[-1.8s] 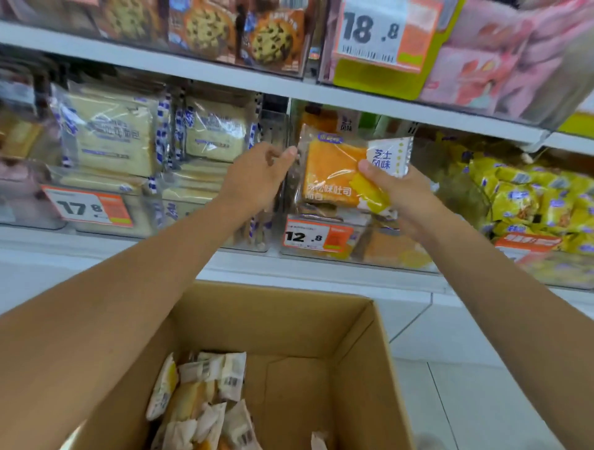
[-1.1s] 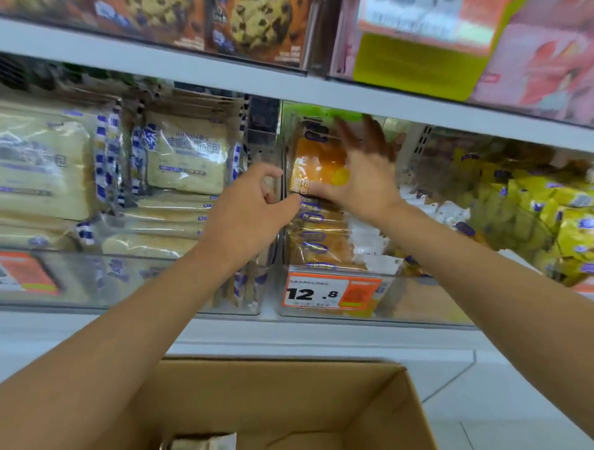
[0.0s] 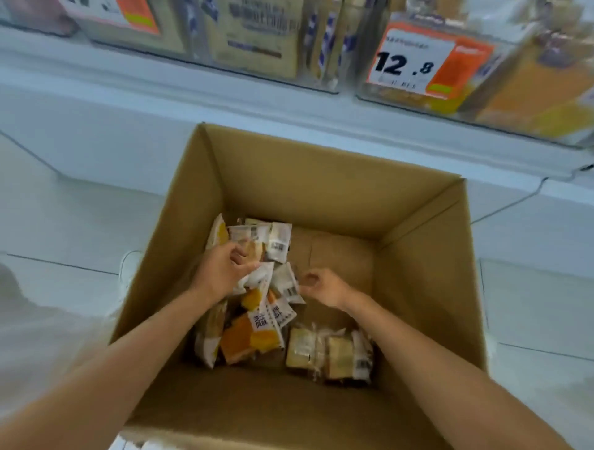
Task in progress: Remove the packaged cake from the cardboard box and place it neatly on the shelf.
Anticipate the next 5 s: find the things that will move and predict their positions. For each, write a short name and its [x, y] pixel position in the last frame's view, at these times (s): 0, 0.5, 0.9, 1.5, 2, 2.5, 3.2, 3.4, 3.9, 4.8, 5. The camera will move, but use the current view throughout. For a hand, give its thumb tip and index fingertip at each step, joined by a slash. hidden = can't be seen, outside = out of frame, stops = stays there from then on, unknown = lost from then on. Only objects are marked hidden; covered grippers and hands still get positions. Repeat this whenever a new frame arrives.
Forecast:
orange packaged cake: [286, 284] [312, 277] [249, 253] [245, 257] [336, 212] outside outside outside outside hidden hidden
orange packaged cake: [252, 334] [252, 334] [252, 334] [288, 323] [343, 225] outside outside outside outside hidden hidden
left hand: [259, 265]/[247, 260] [263, 266]/[252, 256] [252, 255]/[242, 246] [247, 262]/[236, 249] [321, 198]/[318, 205] outside outside outside outside [257, 268]/[251, 262] [268, 264]/[264, 264]
right hand: [294, 291]/[301, 279] [318, 273]/[320, 269] [305, 271]/[303, 267] [295, 313]/[290, 310] [357, 208]/[359, 199] outside outside outside outside [285, 295]/[292, 294] [292, 277]/[296, 271]

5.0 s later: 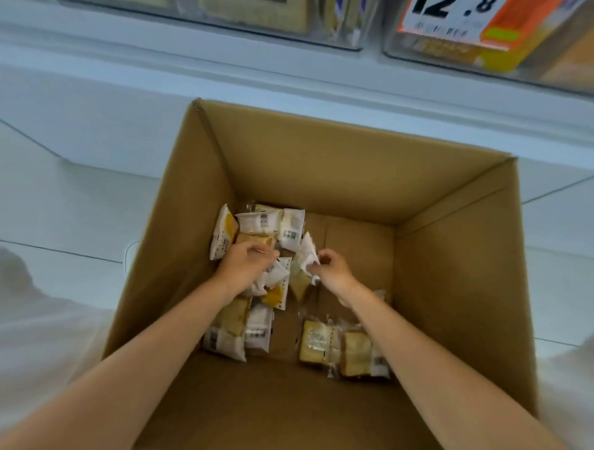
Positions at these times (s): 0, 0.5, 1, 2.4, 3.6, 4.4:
orange packaged cake: [303, 264] [303, 271] [318, 266] [327, 186] [555, 7] outside
orange packaged cake: [382, 311] [382, 311] [382, 311] [347, 198] [551, 30] outside
left hand: [279, 253]/[274, 253] [286, 249]/[296, 243] [310, 258]/[304, 251] [317, 164]/[339, 188] outside outside
right hand: [306, 266]/[311, 259] [325, 268]/[324, 266] [330, 265]/[329, 240] [381, 189]/[382, 182] outside outside

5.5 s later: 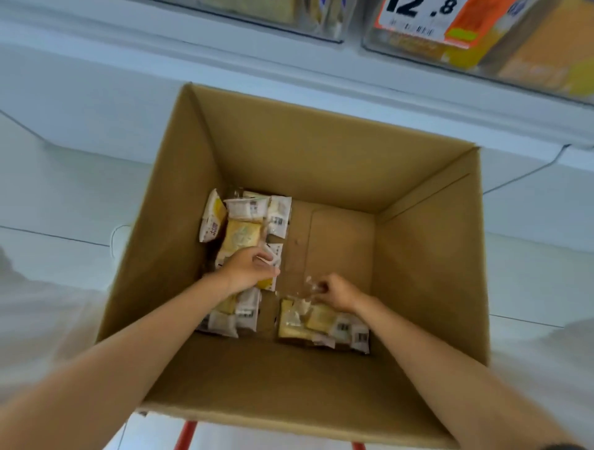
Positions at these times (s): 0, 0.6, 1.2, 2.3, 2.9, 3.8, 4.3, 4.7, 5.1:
orange packaged cake: [327, 318] [309, 265] [255, 248] [424, 209] hidden outside outside hidden hidden
orange packaged cake: [299, 325] [299, 325] [302, 323] [393, 201] outside outside outside outside outside
left hand: [280, 272]/[274, 264] [286, 205]/[285, 219] [244, 227]/[247, 234] [388, 146]/[371, 164] outside outside outside outside [422, 1]/outside
right hand: [310, 301]/[312, 298] [311, 261]/[316, 255] [298, 329]/[301, 296] [409, 154]/[439, 137] outside outside outside outside outside

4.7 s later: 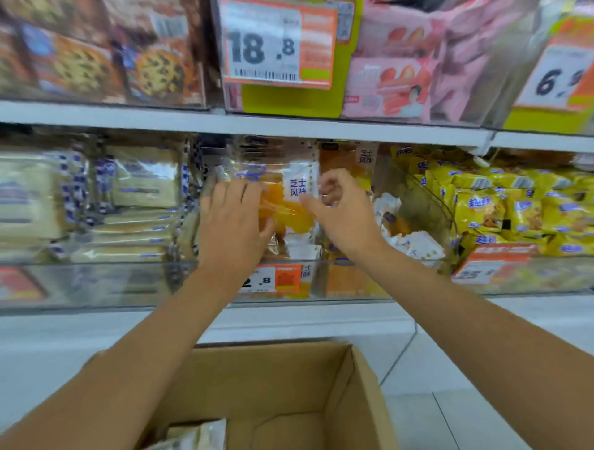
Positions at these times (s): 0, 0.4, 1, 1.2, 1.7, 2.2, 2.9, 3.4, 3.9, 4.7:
orange packaged cake: outside outside outside outside outside outside outside outside outside [257, 436]
orange packaged cake: hidden outside outside outside outside outside outside outside outside [251, 424]
left hand: [267, 216]/[263, 192] [236, 297]/[232, 287] outside outside outside outside outside [164, 448]/[199, 439] outside [258, 420]/[220, 353]
right hand: [305, 197]/[316, 187] [281, 282]/[279, 272] outside outside outside outside [295, 448]/[299, 434] [278, 429]/[269, 425] [278, 426]/[266, 420] [300, 346]/[306, 326]

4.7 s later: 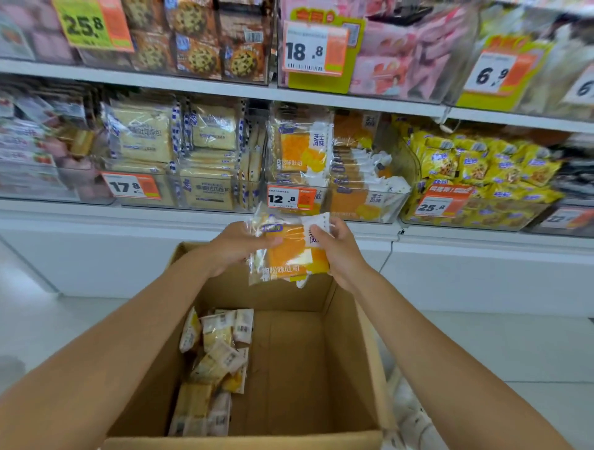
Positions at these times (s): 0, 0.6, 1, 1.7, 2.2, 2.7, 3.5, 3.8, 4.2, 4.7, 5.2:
orange packaged cake: [291, 246] [339, 197] [367, 142] [354, 133] stops
orange packaged cake: [286, 252] [337, 194] [365, 139] [354, 131] hidden hidden hidden hidden hidden hidden hidden
orange packaged cake: [217, 363] [217, 363] [217, 363] [217, 363] [217, 363] [223, 360] [255, 328] [266, 331] [278, 338] [283, 328] [296, 280]
orange packaged cake: [191, 409] [191, 409] [191, 409] [191, 409] [191, 409] [191, 409] [191, 409] [191, 409] [192, 414] [236, 310] [271, 280]
left hand: [292, 240]/[267, 231] [329, 178]/[316, 197] [322, 156]/[319, 128] [321, 162]/[320, 129] [300, 172]/[296, 158] [231, 355]/[223, 340] [235, 294]/[258, 321] [237, 309]/[249, 315] [219, 403]/[223, 373] [234, 306]/[225, 316] [260, 277]/[255, 262]
right hand: [312, 227]/[316, 220] [349, 177]/[353, 182] [373, 125]/[379, 133] [344, 151]/[368, 122] [326, 179]/[332, 164] [279, 340]/[284, 329] [267, 316]/[268, 311] [277, 319]/[274, 321] [287, 330]/[285, 328] [287, 316]/[287, 314] [289, 282]/[296, 270]

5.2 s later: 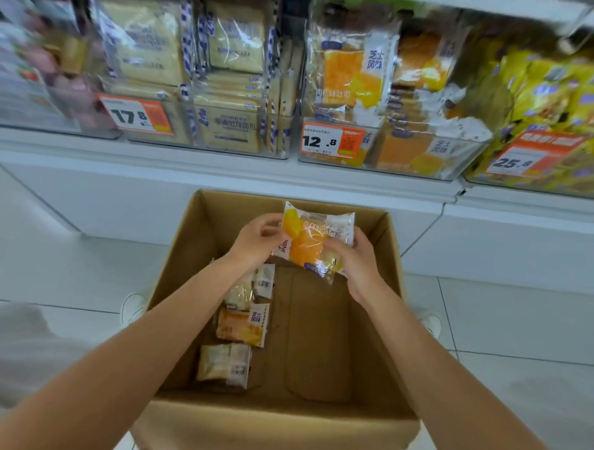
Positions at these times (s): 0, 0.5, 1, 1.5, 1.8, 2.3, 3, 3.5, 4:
orange packaged cake: [329, 241] [365, 225] [340, 203] [351, 183] [391, 147] [432, 70] [421, 65] [423, 75] [429, 75]
orange packaged cake: [304, 241] [319, 201] [281, 207] [360, 166] [426, 123] [444, 49] [433, 41] hidden hidden
left hand: [289, 234]/[283, 217] [288, 209]/[276, 204] [305, 166]/[297, 151] [312, 163]/[300, 173] [381, 136]/[351, 120] [374, 100]/[373, 36] [361, 91]/[365, 29] [360, 89]/[355, 25] [259, 276]/[248, 257]
right hand: [323, 243]/[330, 229] [358, 219]/[359, 208] [340, 201]/[336, 183] [365, 177]/[384, 140] [400, 140]/[406, 130] [440, 59]/[451, 55] [389, 80]/[408, 33] [398, 77]/[414, 56] [319, 279]/[318, 267]

